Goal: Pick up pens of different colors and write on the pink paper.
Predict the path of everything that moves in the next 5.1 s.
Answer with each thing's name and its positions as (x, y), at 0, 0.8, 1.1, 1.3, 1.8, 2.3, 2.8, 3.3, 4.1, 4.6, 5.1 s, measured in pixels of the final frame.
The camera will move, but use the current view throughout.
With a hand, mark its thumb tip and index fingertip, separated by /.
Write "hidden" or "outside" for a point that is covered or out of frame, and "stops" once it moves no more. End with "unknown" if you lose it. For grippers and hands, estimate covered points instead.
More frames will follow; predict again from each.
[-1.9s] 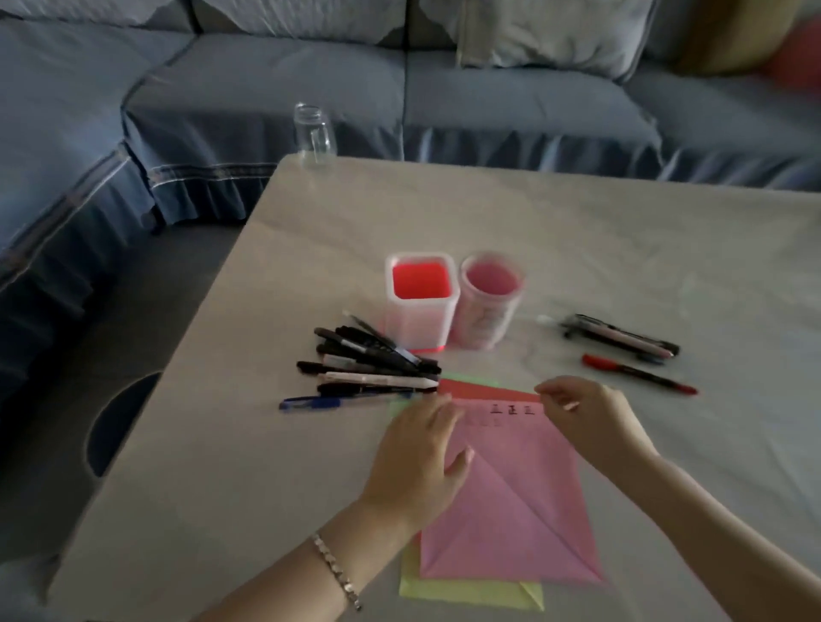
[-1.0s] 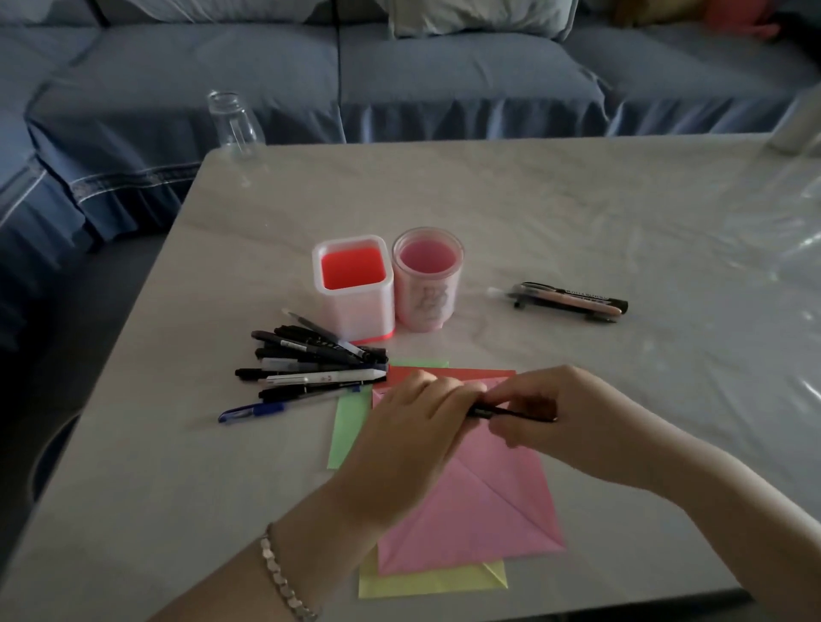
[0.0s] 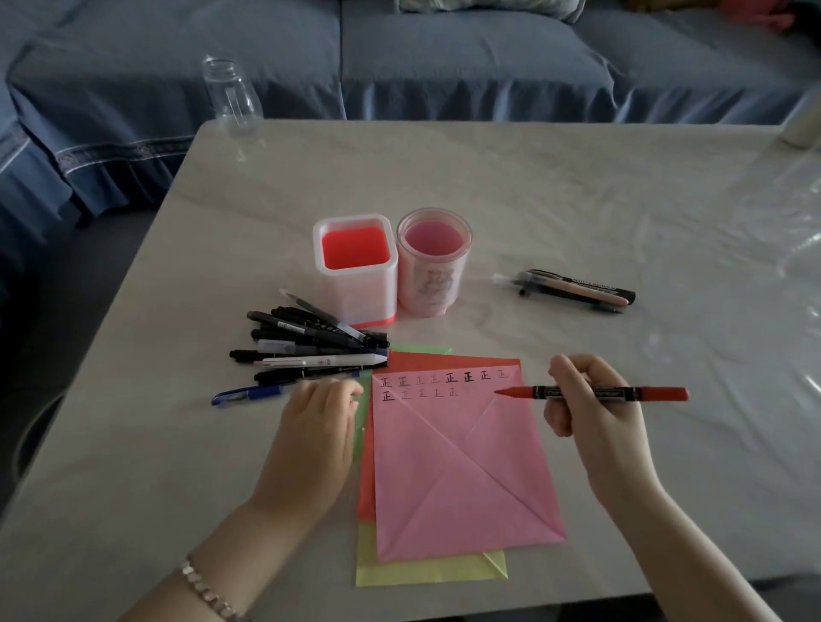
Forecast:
red and black marker: (594, 394) (553, 366) (534, 374) (533, 374) (527, 375) (534, 374) (534, 375) (532, 374) (571, 399) (544, 399) (534, 408)
red marker cap: hidden (325, 396) (325, 396) (325, 396) (325, 396) (325, 396) (325, 396) (325, 396) (333, 391) (353, 402) (411, 420)
left hand: (347, 404)/(359, 393) (451, 448)/(463, 415) (453, 446)/(464, 414) (454, 446)/(464, 415) (453, 446)/(463, 416) (453, 445)/(463, 416) (453, 446)/(463, 416) (452, 445)/(463, 415) (336, 407)/(329, 390) (375, 403)/(371, 395) (438, 431)/(445, 410)
right hand: (554, 357)/(552, 383) (503, 340)/(510, 381) (492, 358)/(502, 389) (491, 358)/(500, 390) (488, 360)/(500, 390) (491, 368)/(505, 391) (490, 365)/(504, 390) (489, 369)/(501, 392) (501, 373)/(514, 403) (535, 351)/(483, 392) (487, 368)/(470, 417)

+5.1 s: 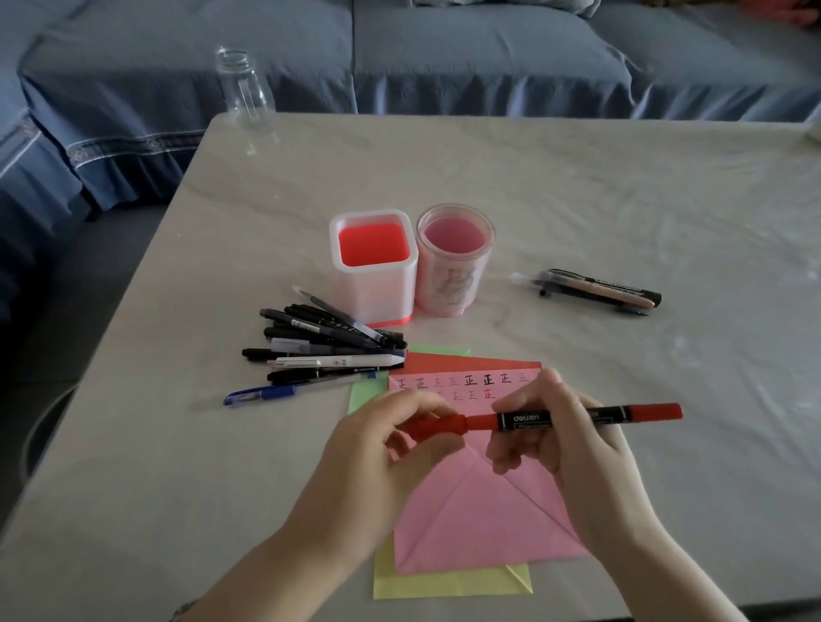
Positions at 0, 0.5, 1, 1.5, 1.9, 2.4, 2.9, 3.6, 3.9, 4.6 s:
red and black marker: (571, 417) (606, 430) (416, 357) (336, 318) (319, 315) stops
red marker cap: (436, 426) (398, 398) (367, 375) (288, 326) (269, 313) stops
peach fountain pen: (602, 291) (602, 291) (580, 283) (557, 316) (489, 369) (498, 378) (536, 391) (606, 398) (616, 377) (578, 387)
clear gray fountain pen cap: hidden hidden (551, 276) (529, 305) (443, 356) hidden hidden (335, 405) stops
left hand: (464, 438)/(473, 416) (542, 446)/(513, 452) (383, 371)/(390, 375) (289, 330)/(287, 326) (322, 341)/(309, 304) (462, 405)/(469, 390) (494, 422)/(491, 420) (423, 418)/(424, 386) (483, 452)/(491, 413) (487, 453)/(496, 420)
right hand: (518, 372)/(501, 425) (570, 400)/(583, 449) (600, 301)/(581, 271) (552, 330)/(546, 310) (483, 371)/(457, 350) (498, 391)/(498, 375) (470, 374)/(503, 415) (575, 366)/(558, 379) (575, 341)/(562, 361) (536, 361)/(548, 398)

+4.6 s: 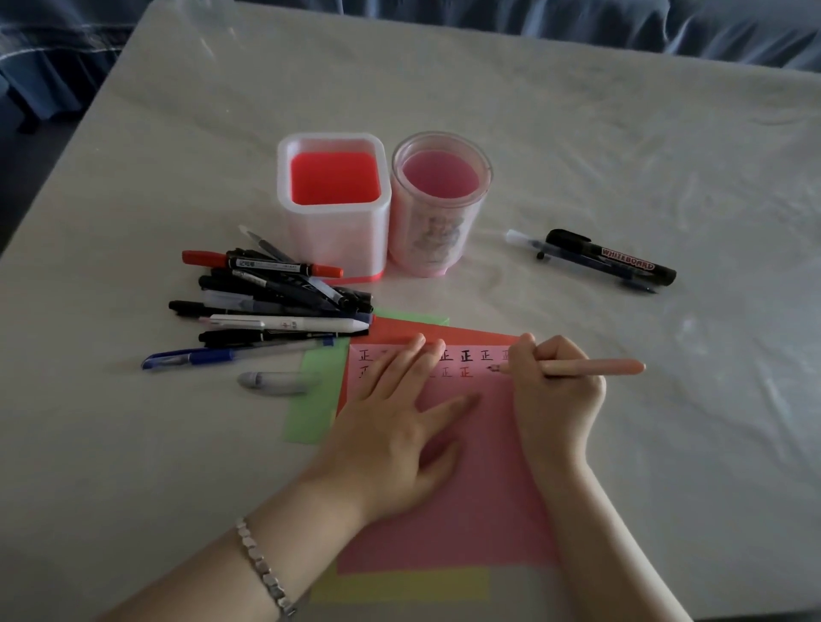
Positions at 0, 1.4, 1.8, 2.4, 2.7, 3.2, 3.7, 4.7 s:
peach fountain pen: (568, 368) (564, 365) (561, 364) (577, 367) (604, 384) (575, 422) (559, 421) (631, 429)
clear gray fountain pen cap: (272, 382) (272, 382) (272, 382) (272, 382) (272, 382) (275, 392) (367, 430) hidden
left hand: (456, 438)/(470, 399) (456, 435)/(470, 396) (458, 434)/(472, 395) (455, 435)/(470, 396) (448, 419)/(460, 390) (270, 397)/(261, 377) (410, 426)/(393, 406) (577, 445)/(527, 444)
right hand: (523, 336)/(533, 380) (520, 343)/(540, 383) (516, 345)/(534, 384) (534, 345)/(543, 382) (554, 333)/(544, 373) (518, 382)/(519, 428) (558, 368)/(494, 403) (570, 404)/(586, 455)

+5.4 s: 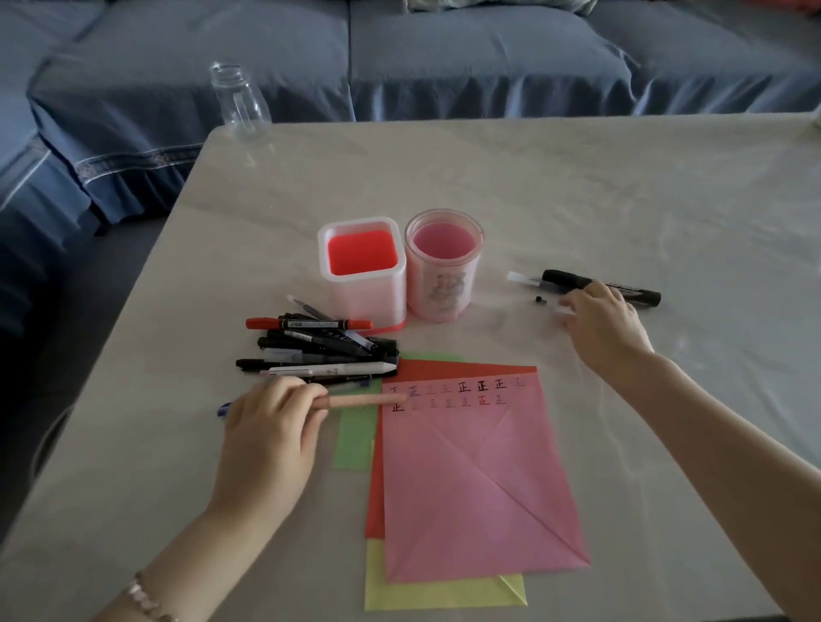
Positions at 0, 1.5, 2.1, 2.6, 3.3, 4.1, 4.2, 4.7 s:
peach fountain pen: (336, 401) (326, 431) stops
translucent white gel pen with black ends: (571, 309) (605, 363) (594, 378) (571, 383) stops
pink creased paper: (476, 472) (472, 475) (459, 472) stops
left hand: (312, 414)/(314, 399) (497, 456)/(510, 414) (481, 455)/(494, 419) stops
right hand: (571, 315)/(563, 297) (599, 343)/(566, 332) (527, 340)/(530, 376) (519, 363)/(534, 401) (523, 364)/(533, 397) (524, 369)/(536, 399) (522, 368)/(535, 400) (519, 375)/(535, 402)

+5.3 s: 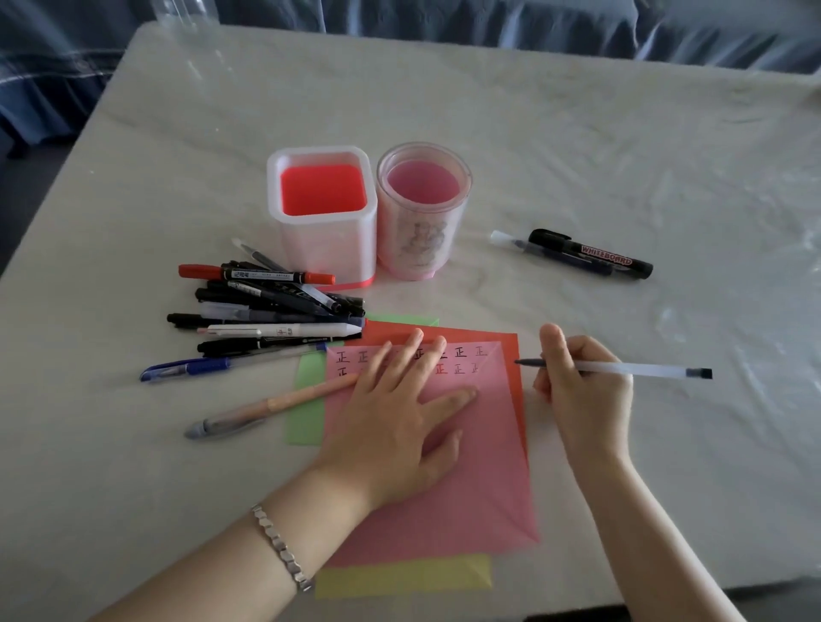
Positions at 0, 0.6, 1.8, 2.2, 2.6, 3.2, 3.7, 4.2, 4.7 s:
translucent white gel pen with black ends: (613, 368) (561, 355) (549, 380) (407, 347) (286, 368) stops
dark blue felt-tip pen: (566, 258) (566, 258) (566, 258) (566, 258) (530, 249) (483, 374) (561, 376) (632, 374) (616, 362)
frosted white pen cap: (504, 240) (504, 240) (504, 240) (504, 240) (504, 240) hidden hidden hidden (354, 392)
left hand: (455, 429)/(465, 395) (455, 429)/(468, 395) (434, 385)/(444, 366) (391, 353)/(406, 357) (264, 379)/(274, 369) (441, 377)/(441, 332) (493, 403)/(501, 412) (426, 388)/(426, 392) (478, 425)/(488, 398)
right hand: (549, 322)/(545, 363) (506, 343)/(522, 373) (520, 344)/(510, 336) (483, 359)/(453, 310) (551, 263)/(535, 243) (452, 380)/(441, 369) (471, 354)/(482, 392) (572, 333)/(590, 377) (561, 315)/(558, 345)

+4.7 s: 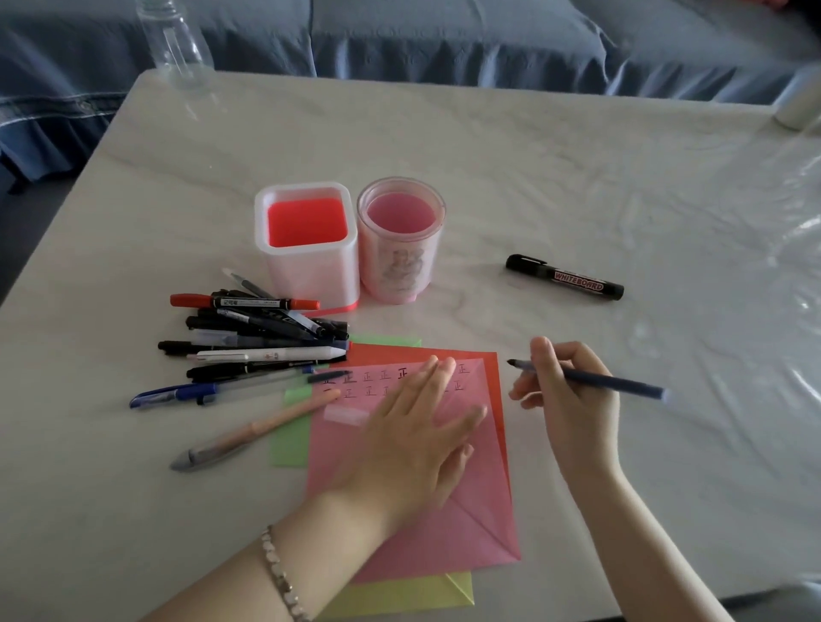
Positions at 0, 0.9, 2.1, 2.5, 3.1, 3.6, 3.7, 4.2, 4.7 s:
dark blue felt-tip pen: (589, 378) (543, 371) (543, 372) (541, 371) (549, 373) (564, 383) (567, 404) (541, 417) (519, 415)
frosted white pen cap: (345, 415) (345, 415) (345, 415) (345, 415) (345, 415) (345, 415) (345, 414) (342, 409) (373, 416)
left hand: (460, 443)/(471, 417) (462, 447)/(472, 412) (461, 448)/(471, 413) (461, 448)/(472, 413) (461, 448)/(472, 413) (453, 433)/(458, 401) (419, 420)/(420, 383) (353, 410)/(353, 399) (411, 426)/(398, 402)
right hand: (535, 335)/(533, 363) (499, 351)/(510, 384) (499, 362)/(517, 388) (497, 359)/(512, 386) (501, 365)/(523, 390) (509, 343)/(520, 383) (511, 363)/(523, 405) (509, 371)/(484, 402) (521, 351)/(455, 401)

